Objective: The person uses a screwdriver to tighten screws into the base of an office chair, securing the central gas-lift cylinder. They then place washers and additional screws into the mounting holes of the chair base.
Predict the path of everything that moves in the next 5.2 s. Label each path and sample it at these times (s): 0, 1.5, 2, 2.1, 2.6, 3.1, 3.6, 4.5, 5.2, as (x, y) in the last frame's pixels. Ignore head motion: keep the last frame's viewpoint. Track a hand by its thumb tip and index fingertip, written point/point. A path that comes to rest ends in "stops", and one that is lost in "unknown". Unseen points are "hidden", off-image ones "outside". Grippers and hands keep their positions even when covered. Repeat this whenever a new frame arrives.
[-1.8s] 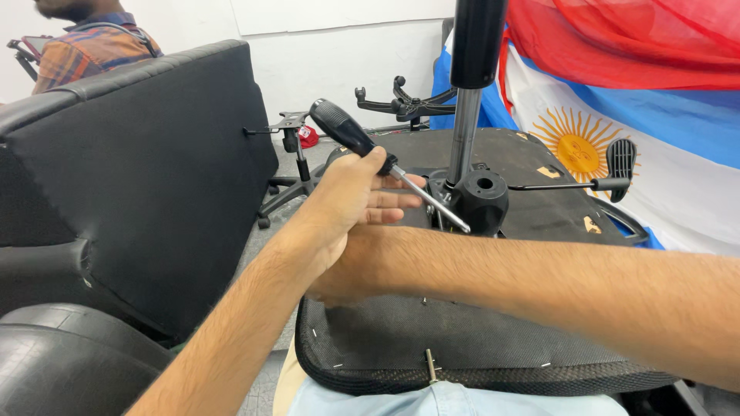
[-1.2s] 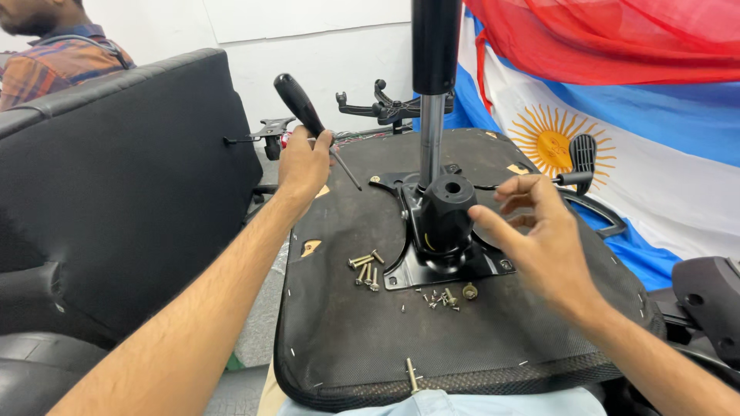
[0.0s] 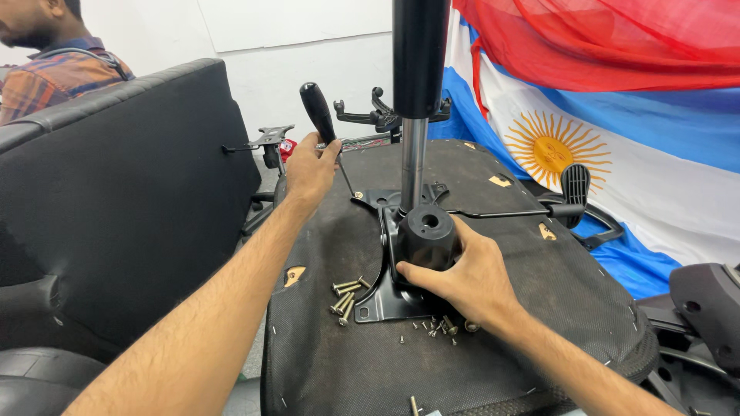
black-handled screwdriver: (328, 138) (318, 146) (321, 146) (322, 146) (335, 144) (330, 144) (314, 157) (339, 237) (339, 237)
black chair mechanism with gas-lift cylinder: (421, 235) (433, 225) stops
left hand: (338, 142)/(332, 142) (335, 147)/(319, 157) (336, 149)/(321, 156) (338, 149)/(321, 156) (353, 151)/(331, 156) (348, 150)/(330, 153) (325, 151)/(320, 159) (352, 280)/(330, 244) (383, 342)/(381, 320)
right hand: (407, 272)/(422, 230) (429, 250)/(436, 201) (429, 250)/(436, 203) (429, 249)/(436, 204) (428, 249)/(435, 205) (430, 247)/(439, 204) (470, 254)/(498, 216) (435, 321)/(428, 302) (477, 303)/(467, 286)

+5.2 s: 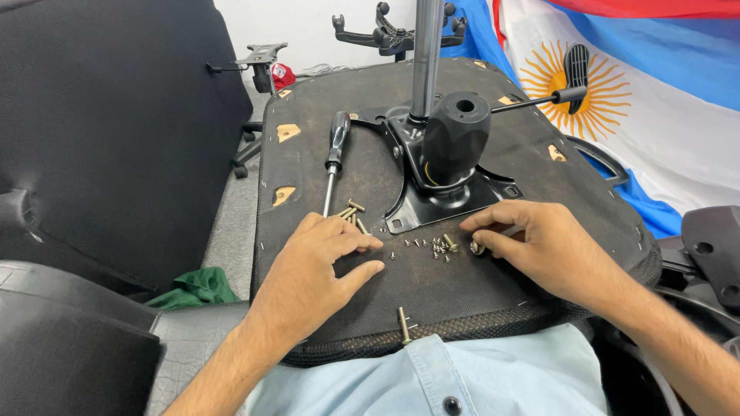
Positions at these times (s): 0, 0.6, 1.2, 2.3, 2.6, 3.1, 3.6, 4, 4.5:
left hand: (378, 271)/(376, 250) (398, 252)/(399, 249) (413, 260)/(406, 237) (443, 253)/(441, 230) (436, 255)/(434, 231) (433, 249)/(433, 240) (429, 245)/(428, 240) (427, 242)/(427, 233) (422, 236)/(423, 231)
right hand: (475, 237)/(465, 222) (446, 256)/(435, 239) (466, 241)/(463, 227) (461, 247)/(453, 229) (459, 249)/(451, 227) (450, 255)/(439, 229) (442, 248)/(440, 232) (444, 249)/(440, 234) (453, 240)/(445, 222)

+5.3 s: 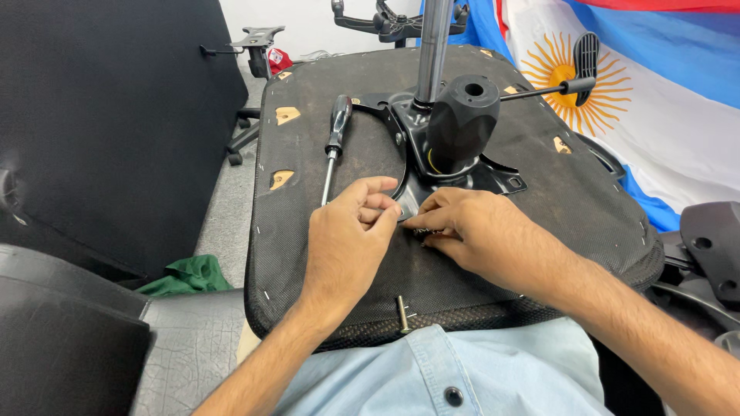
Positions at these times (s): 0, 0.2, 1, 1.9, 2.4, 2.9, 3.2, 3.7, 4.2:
bunch of small silver screws: (421, 232) (423, 233) (432, 235) (432, 232) (477, 187) (474, 223) (480, 221) (490, 219) (502, 216)
left hand: (394, 209)/(391, 185) (394, 206)/(393, 189) (424, 242)/(414, 233) (424, 234)/(415, 232) (448, 177)/(453, 169) (473, 206)/(475, 184) (429, 241)/(424, 220) (423, 228)/(415, 230) (425, 243)/(413, 248)
right hand: (427, 246)/(407, 222) (425, 248)/(410, 233) (441, 227)/(432, 219) (449, 226)/(446, 219) (488, 176)/(482, 177) (488, 186)/(471, 189) (463, 232)/(459, 235) (439, 238)/(449, 236) (485, 200)/(470, 203)

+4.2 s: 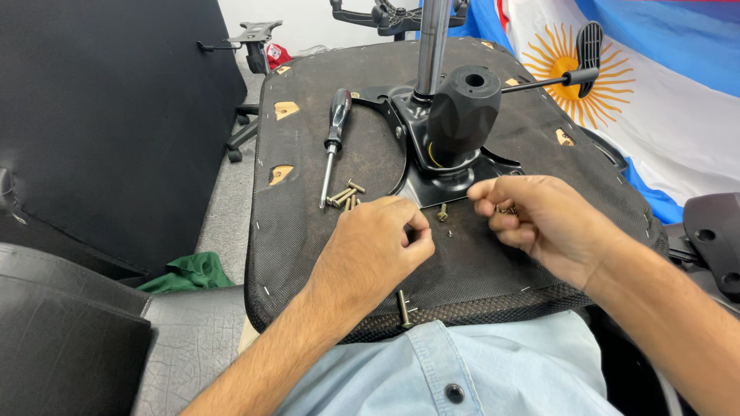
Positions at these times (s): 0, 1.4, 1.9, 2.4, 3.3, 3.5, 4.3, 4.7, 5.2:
bunch of small silver screws: (505, 209) (511, 203) (483, 214) (482, 190) hidden hidden hidden hidden hidden
left hand: (428, 237)/(415, 242) (446, 234)/(442, 231) (465, 196)/(472, 184) (491, 212)/(480, 160) (410, 200)/(410, 190) (378, 185)/(377, 178) (348, 185)/(347, 176) (447, 224)/(444, 198) (502, 226)/(497, 205)
right hand: (488, 193)/(473, 196) (523, 156)/(504, 160) (496, 165)/(474, 171) (505, 147)/(465, 158) (514, 152)/(564, 176) (498, 199)/(525, 219) (495, 189)/(541, 219) (497, 212)/(550, 234) (506, 207)/(545, 234)

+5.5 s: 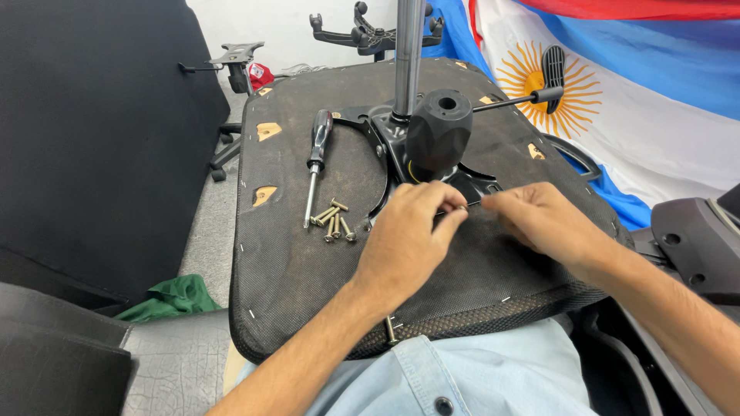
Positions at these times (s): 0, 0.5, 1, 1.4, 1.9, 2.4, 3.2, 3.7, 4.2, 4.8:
brass bolt with washer: (460, 209) (400, 203) hidden hidden hidden hidden hidden hidden hidden hidden
left hand: (465, 216)/(458, 209) (404, 208)/(400, 199) (385, 197)/(383, 188) (365, 191)/(368, 183) (346, 195)/(349, 190) (365, 208)/(363, 207) stops
right hand: (487, 201)/(516, 231) (443, 227)/(486, 247) (472, 198)/(513, 215) (506, 164)/(524, 188) (500, 175)/(502, 179) (498, 183)/(499, 185) (498, 191)/(493, 193) stops

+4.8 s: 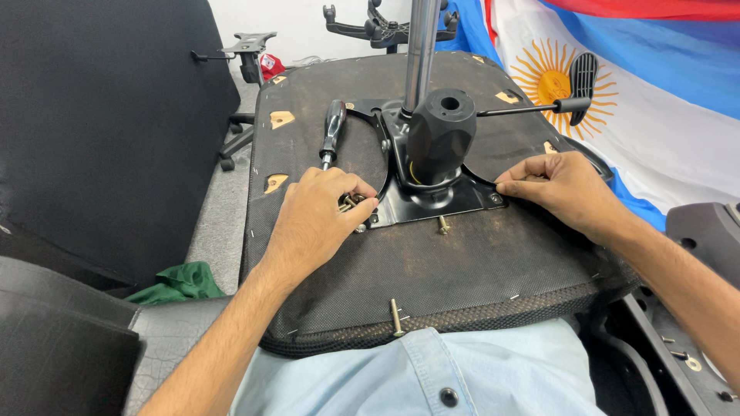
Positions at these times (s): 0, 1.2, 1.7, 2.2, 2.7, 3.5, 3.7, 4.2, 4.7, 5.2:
brass bolt with washer: hidden hidden hidden (357, 187) (356, 188) (356, 185) (364, 184) (389, 202) (438, 199) (502, 194)
left hand: (372, 204)/(366, 201) (373, 207)/(368, 207) (373, 206)/(369, 205) (365, 194)/(368, 183) (363, 195)/(367, 184) (363, 194)/(366, 180) (367, 195)/(367, 172) (391, 216)/(392, 179) (373, 189)/(359, 158) (370, 214)/(362, 212)
right hand: (505, 187)/(500, 190) (504, 187)/(499, 190) (505, 188)/(500, 190) (505, 172)/(505, 186) (533, 134)/(525, 142) (527, 137)/(533, 155) (496, 144)/(518, 180) (406, 205)/(398, 196) (451, 197)/(454, 213) (519, 187)/(509, 198)

